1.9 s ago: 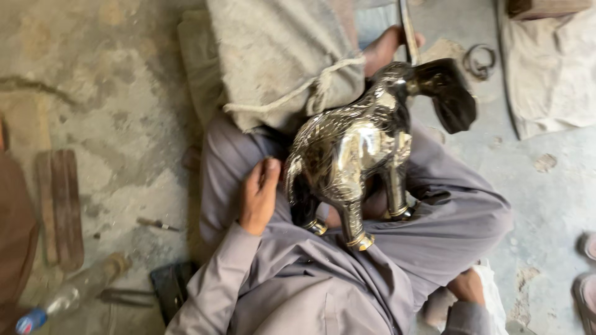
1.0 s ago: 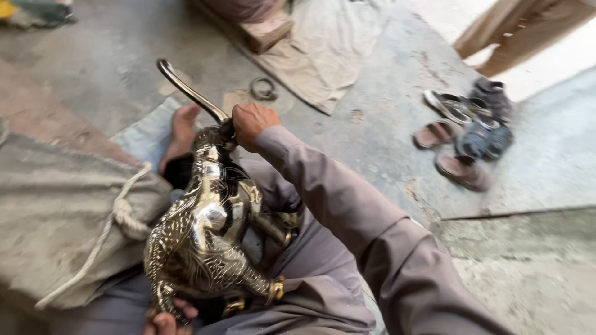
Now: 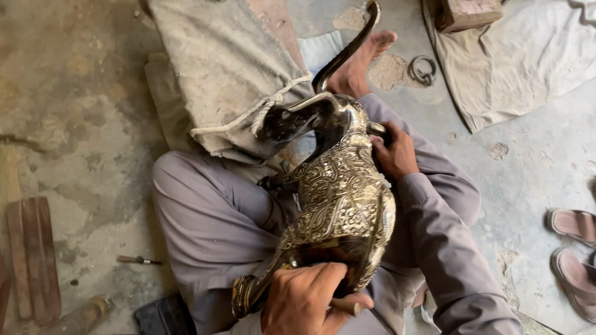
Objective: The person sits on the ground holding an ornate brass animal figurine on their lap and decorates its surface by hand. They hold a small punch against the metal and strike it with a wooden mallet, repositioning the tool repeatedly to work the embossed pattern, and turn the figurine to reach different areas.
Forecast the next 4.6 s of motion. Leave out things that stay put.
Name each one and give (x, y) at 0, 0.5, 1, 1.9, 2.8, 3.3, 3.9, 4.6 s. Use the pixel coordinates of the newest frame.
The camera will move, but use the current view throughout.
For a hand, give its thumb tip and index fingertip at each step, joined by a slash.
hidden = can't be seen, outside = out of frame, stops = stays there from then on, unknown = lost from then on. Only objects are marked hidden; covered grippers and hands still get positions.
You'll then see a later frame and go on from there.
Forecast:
ornate brass elephant figurine: (340, 191) (355, 197) (350, 201) (359, 166) stops
small metal punch: (339, 304) (348, 312) (334, 323) (281, 229) (390, 204) (406, 209) (415, 201) (408, 194)
wooden stick mallet: hidden hidden hidden hidden outside (515, 192) outside outside
left hand: (370, 296)/(333, 287) (387, 301)/(350, 288) (376, 329)/(346, 283) (299, 233)/(280, 214) (395, 234)/(409, 177) (401, 240)/(431, 194) (412, 234)/(424, 193) (409, 221)/(405, 200)
right hand: (369, 134)/(374, 124) (386, 127)/(394, 115) (386, 143)/(402, 116) (416, 253)/(427, 257) (523, 240)/(564, 223) (577, 219)/outside (581, 211)/outside (573, 210)/(595, 167)

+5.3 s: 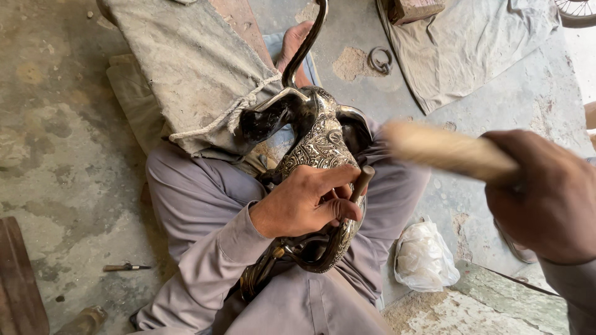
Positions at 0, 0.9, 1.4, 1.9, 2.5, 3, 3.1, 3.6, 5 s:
small metal punch: (359, 186) (354, 193) (350, 197) (349, 201) (354, 209) (350, 212) (348, 217) (346, 218) (330, 234)
wooden stick mallet: (456, 154) (467, 139) (455, 148) (446, 154) (539, 102) (536, 128) (444, 182) (448, 186) (476, 186)
left hand: (353, 202)/(362, 184) (353, 216)/(358, 167) (351, 213)/(355, 172) (347, 222)/(350, 179) (355, 229)/(361, 195) (352, 237)/(354, 205) (353, 241)/(353, 194) (350, 237)/(354, 194) (329, 250)/(332, 219)
right hand: (488, 177)/(488, 144) (474, 170)/(477, 141) (467, 169)/(465, 140) (469, 170)/(469, 140) (469, 168)/(471, 139) (466, 177)/(475, 151) (469, 178)/(481, 152) (474, 182)/(486, 152) (458, 193)/(462, 172)

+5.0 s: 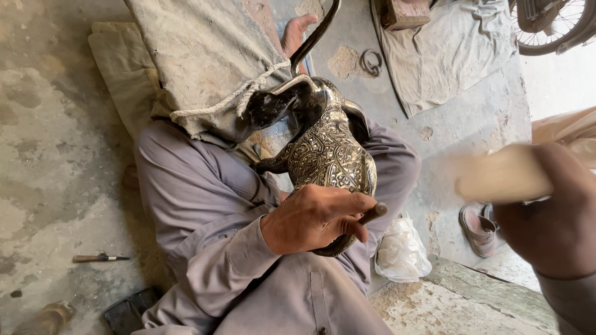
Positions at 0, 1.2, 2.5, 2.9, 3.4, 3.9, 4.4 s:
small metal punch: (370, 216) (357, 217) (348, 231) (341, 237) (342, 243) (340, 235) (345, 253)
wooden stick mallet: (503, 175) (545, 171) (536, 175) (431, 218) (431, 227) (532, 233) (507, 267)
left hand: (367, 231)/(373, 201) (360, 241)/(366, 209) (348, 250)/(360, 227) (346, 254)/(353, 231) (347, 259)/(352, 240) (338, 256)/(345, 229) (336, 254)/(355, 247)
right hand: (484, 181)/(493, 162) (472, 191)/(483, 183) (466, 201)/(471, 185) (466, 214)/(472, 193) (461, 216)/(469, 208) (461, 242)/(473, 231) (461, 243)/(481, 231)

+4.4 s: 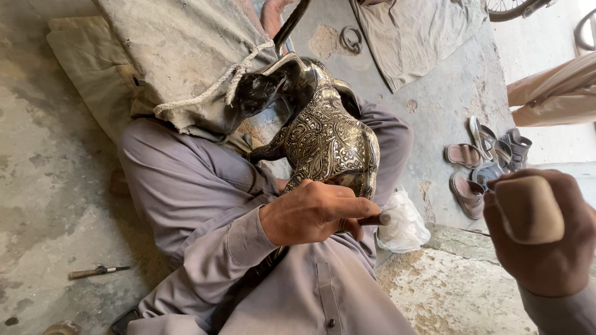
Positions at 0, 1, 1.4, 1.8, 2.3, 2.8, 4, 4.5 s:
ornate brass elephant figurine: (328, 142) (328, 142) (328, 142) (328, 142) (328, 142) (328, 142) (326, 135) (323, 130)
small metal punch: (371, 220) (371, 217) (374, 227) (375, 219) (380, 240) (300, 203) (365, 182) (339, 183)
wooden stick mallet: (529, 209) (547, 207) (483, 225) (526, 200) (510, 247) (444, 137) hidden hidden
left hand: (361, 223)/(382, 212) (369, 231)/(382, 212) (363, 232)/(384, 219) (371, 233)/(382, 218) (369, 246)/(379, 235) (313, 215)/(302, 200) (307, 245)/(284, 221) (296, 236)/(285, 220)
right hand: (481, 194)/(500, 180) (474, 208)/(489, 200) (465, 196)/(478, 194) (473, 186)/(498, 180) (470, 201)/(494, 191) (424, 172)/(445, 164) (356, 201)/(341, 191) (338, 213)/(333, 209)

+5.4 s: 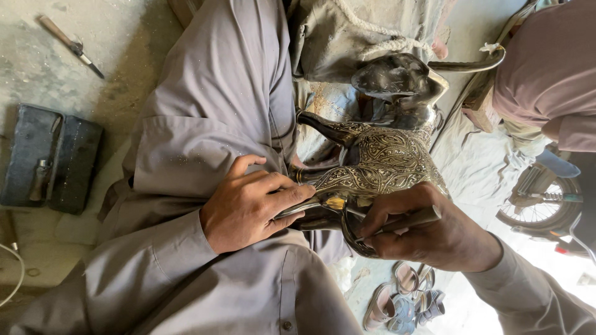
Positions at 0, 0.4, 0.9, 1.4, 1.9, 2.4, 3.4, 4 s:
ornate brass elephant figurine: (391, 163) (389, 162) (390, 163) (391, 164) (391, 161) (389, 162) (391, 175) (391, 175)
small metal punch: (405, 222) (402, 221) (402, 225) (402, 231) (399, 237) (402, 246) (314, 184) (345, 200)
left hand: (299, 216)/(311, 192) (295, 219)/(313, 192) (294, 221)/(312, 193) (293, 223)/(313, 192) (293, 221)/(313, 192) (294, 221)/(313, 192) (325, 200)/(317, 198) (354, 235)/(337, 207)
right hand: (377, 247)/(372, 238) (376, 247)/(365, 236) (368, 237)/(367, 229) (366, 241)/(368, 233) (369, 251)/(363, 237) (372, 265)/(365, 249) (410, 258)/(401, 255) (334, 238)/(326, 247)

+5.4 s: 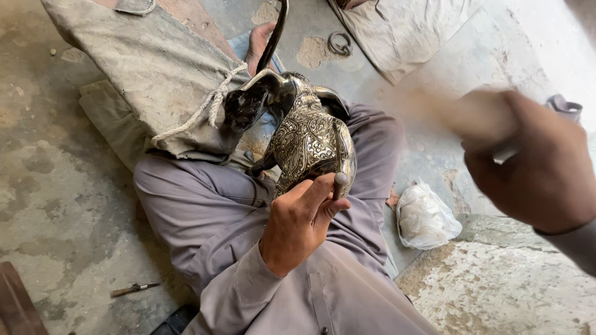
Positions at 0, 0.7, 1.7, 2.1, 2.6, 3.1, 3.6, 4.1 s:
small metal punch: (339, 187) (340, 189) (338, 194) (335, 199) (335, 200) (337, 201) (339, 208) (279, 194)
wooden stick mallet: (456, 116) (497, 76) (500, 85) (434, 157) (434, 156) (434, 159) (478, 152) (409, 157)
left hand: (350, 200)/(340, 179) (350, 204)/(342, 182) (344, 207)/(340, 185) (342, 207)/(339, 186) (340, 210)/(337, 189) (332, 212)/(338, 190) (337, 216)/(343, 193) (300, 203)/(289, 195)
right hand: (464, 136)/(460, 111) (461, 151)/(461, 120) (456, 147)/(460, 115) (451, 148)/(444, 121) (450, 143)/(445, 120) (442, 149)/(445, 127) (450, 155)/(453, 130) (421, 168)/(430, 138)

